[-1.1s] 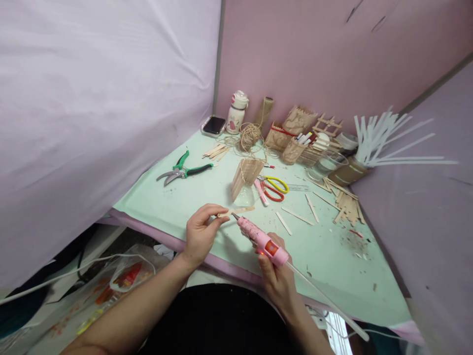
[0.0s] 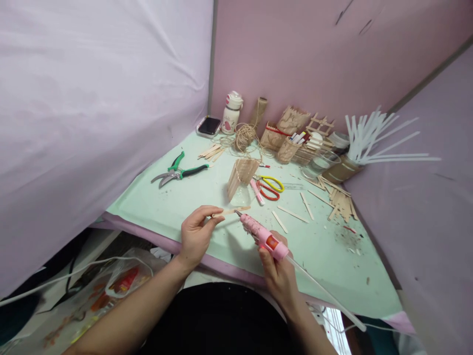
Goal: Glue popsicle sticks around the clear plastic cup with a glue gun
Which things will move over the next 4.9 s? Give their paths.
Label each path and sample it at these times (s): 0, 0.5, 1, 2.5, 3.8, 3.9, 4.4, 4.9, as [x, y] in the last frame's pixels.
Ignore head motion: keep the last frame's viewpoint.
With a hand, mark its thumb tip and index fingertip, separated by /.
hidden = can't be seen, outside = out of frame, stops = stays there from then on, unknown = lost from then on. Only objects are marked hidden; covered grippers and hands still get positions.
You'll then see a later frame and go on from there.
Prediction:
pink hot glue gun: [266, 239] [274, 236] [278, 233] [324, 253] stops
wooden popsicle stick: [231, 210] [231, 210] [233, 210] [228, 206] [246, 198] stops
clear plastic cup partly covered with popsicle sticks: [242, 181] [242, 181] [242, 181] [242, 181] [234, 188] [234, 189] stops
left hand: [223, 215]/[222, 211] [222, 215]/[221, 212] [221, 215]/[221, 212] [219, 210]/[220, 205] [230, 186]/[231, 192] [230, 188]/[232, 194] [235, 190]/[238, 199] [237, 189]/[237, 196]
right hand: [262, 246]/[256, 246] [269, 242]/[263, 244] [271, 240]/[266, 243] [319, 250]/[333, 247] [256, 190]/[258, 197] stops

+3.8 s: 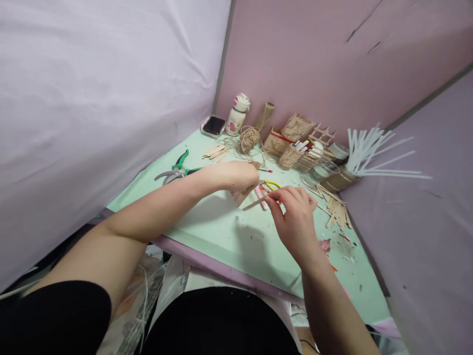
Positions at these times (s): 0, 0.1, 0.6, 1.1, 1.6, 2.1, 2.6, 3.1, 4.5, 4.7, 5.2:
wooden popsicle stick: [256, 203] [256, 203] [254, 202] [252, 201] [252, 200] [252, 200] [252, 200] [253, 201] [266, 192] stops
clear plastic cup partly covered with popsicle sticks: [242, 191] [243, 192] [245, 194] [245, 195] [246, 193] [246, 194] [246, 193] [247, 194] [262, 191] stops
left hand: [239, 189]/[239, 196] [239, 192]/[240, 198] [244, 194]/[246, 203] [245, 193]/[244, 200] [243, 192]/[245, 200] [244, 192]/[243, 198] [243, 191]/[242, 197] [249, 196]/[247, 199] [266, 185]/[257, 187] stops
right hand: [268, 196]/[268, 202] [266, 196]/[267, 201] [264, 196]/[264, 200] [262, 195]/[263, 199] [262, 193]/[263, 197] [262, 191]/[264, 197] [261, 190]/[263, 196] [262, 191]/[260, 193] [279, 205]/[275, 207] stops

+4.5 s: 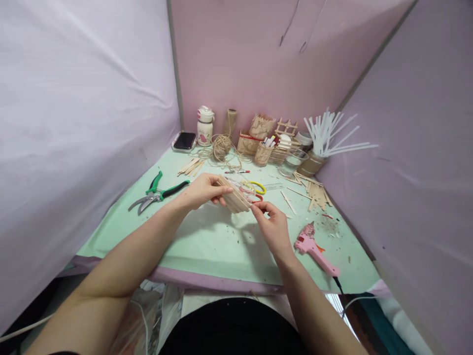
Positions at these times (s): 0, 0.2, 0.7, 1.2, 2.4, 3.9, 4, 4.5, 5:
wooden popsicle stick: [239, 196] [240, 197] [240, 196] [240, 197] [228, 204] stops
clear plastic cup partly covered with popsicle sticks: [236, 196] [237, 197] [237, 196] [237, 196] [221, 192] stops
left hand: [236, 190]/[231, 193] [235, 190]/[231, 193] [235, 191]/[231, 194] [235, 191]/[232, 193] [220, 198]/[220, 206] stops
right hand: [253, 206]/[251, 208] [253, 205]/[252, 209] [253, 205]/[253, 211] [253, 207]/[251, 210] [234, 204]/[229, 205] stops

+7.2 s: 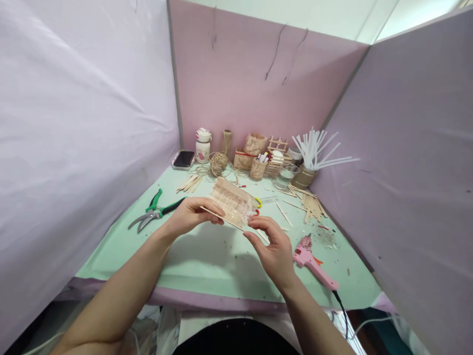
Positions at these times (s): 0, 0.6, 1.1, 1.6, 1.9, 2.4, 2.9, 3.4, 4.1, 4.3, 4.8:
clear plastic cup partly covered with popsicle sticks: [234, 205] [236, 210] [234, 211] [232, 216] [229, 216] stops
left hand: [221, 218]/[222, 216] [224, 228]/[223, 224] [225, 215]/[221, 216] [219, 224]/[225, 232] [214, 236]/[226, 198] [213, 241]/[222, 216] [215, 239]/[222, 220] stops
right hand: [247, 230]/[249, 227] [250, 238]/[252, 235] [247, 234]/[247, 226] [241, 230]/[239, 216] [233, 233]/[231, 227] [226, 232]/[227, 234] [226, 232]/[227, 235] [216, 227]/[222, 229] [218, 226]/[222, 234] stops

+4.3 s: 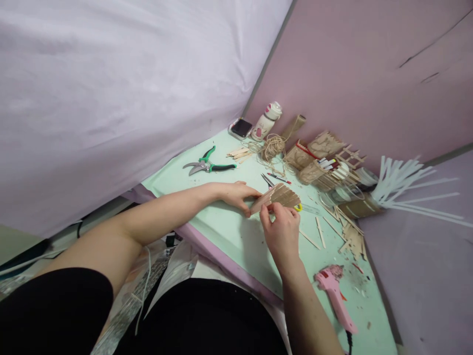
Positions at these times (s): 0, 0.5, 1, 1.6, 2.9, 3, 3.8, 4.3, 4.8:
clear plastic cup partly covered with popsicle sticks: [274, 200] [274, 200] [275, 200] [275, 201] [277, 205] [278, 205] [279, 208] [279, 208] [285, 211]
left hand: [251, 216]/[264, 204] [251, 216]/[264, 205] [259, 212]/[272, 196] [258, 210]/[273, 196] [254, 224]/[271, 199] [255, 223]/[271, 200] [255, 225]/[272, 199] [256, 224]/[273, 200] [260, 223]/[279, 192]
right hand: [265, 206]/[264, 213] [265, 206]/[264, 214] [264, 205]/[264, 215] [265, 204]/[264, 215] [276, 217]/[276, 223] [277, 217]/[277, 224] [280, 220]/[276, 225] [281, 221]/[278, 227] [288, 227]/[283, 224]

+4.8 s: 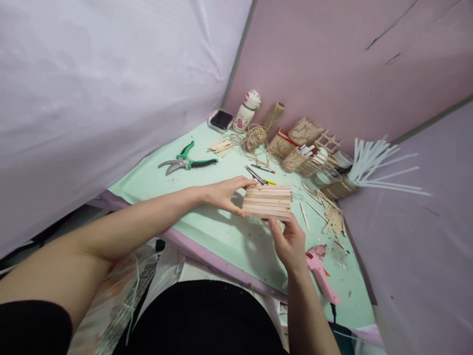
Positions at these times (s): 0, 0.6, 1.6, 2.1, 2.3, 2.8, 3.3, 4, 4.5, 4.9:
clear plastic cup partly covered with popsicle sticks: [268, 202] [266, 202] [256, 201] [255, 201] [255, 201] [256, 200] [257, 200] [258, 200] [271, 195] [267, 188]
left hand: [244, 217]/[261, 183] [248, 215]/[260, 183] [254, 214]/[266, 187] [254, 214]/[266, 187] [254, 213]/[265, 187] [244, 210]/[261, 184] [237, 219]/[255, 189] [239, 217]/[250, 194] [249, 210]/[261, 181] [251, 185]/[254, 165]
right hand: [271, 218]/[267, 215] [268, 217]/[264, 218] [264, 216]/[264, 219] [263, 216]/[263, 220] [262, 216]/[262, 219] [261, 212]/[257, 211] [258, 225]/[279, 196] [256, 221]/[274, 195] [282, 212]/[291, 183] [275, 207]/[290, 179]

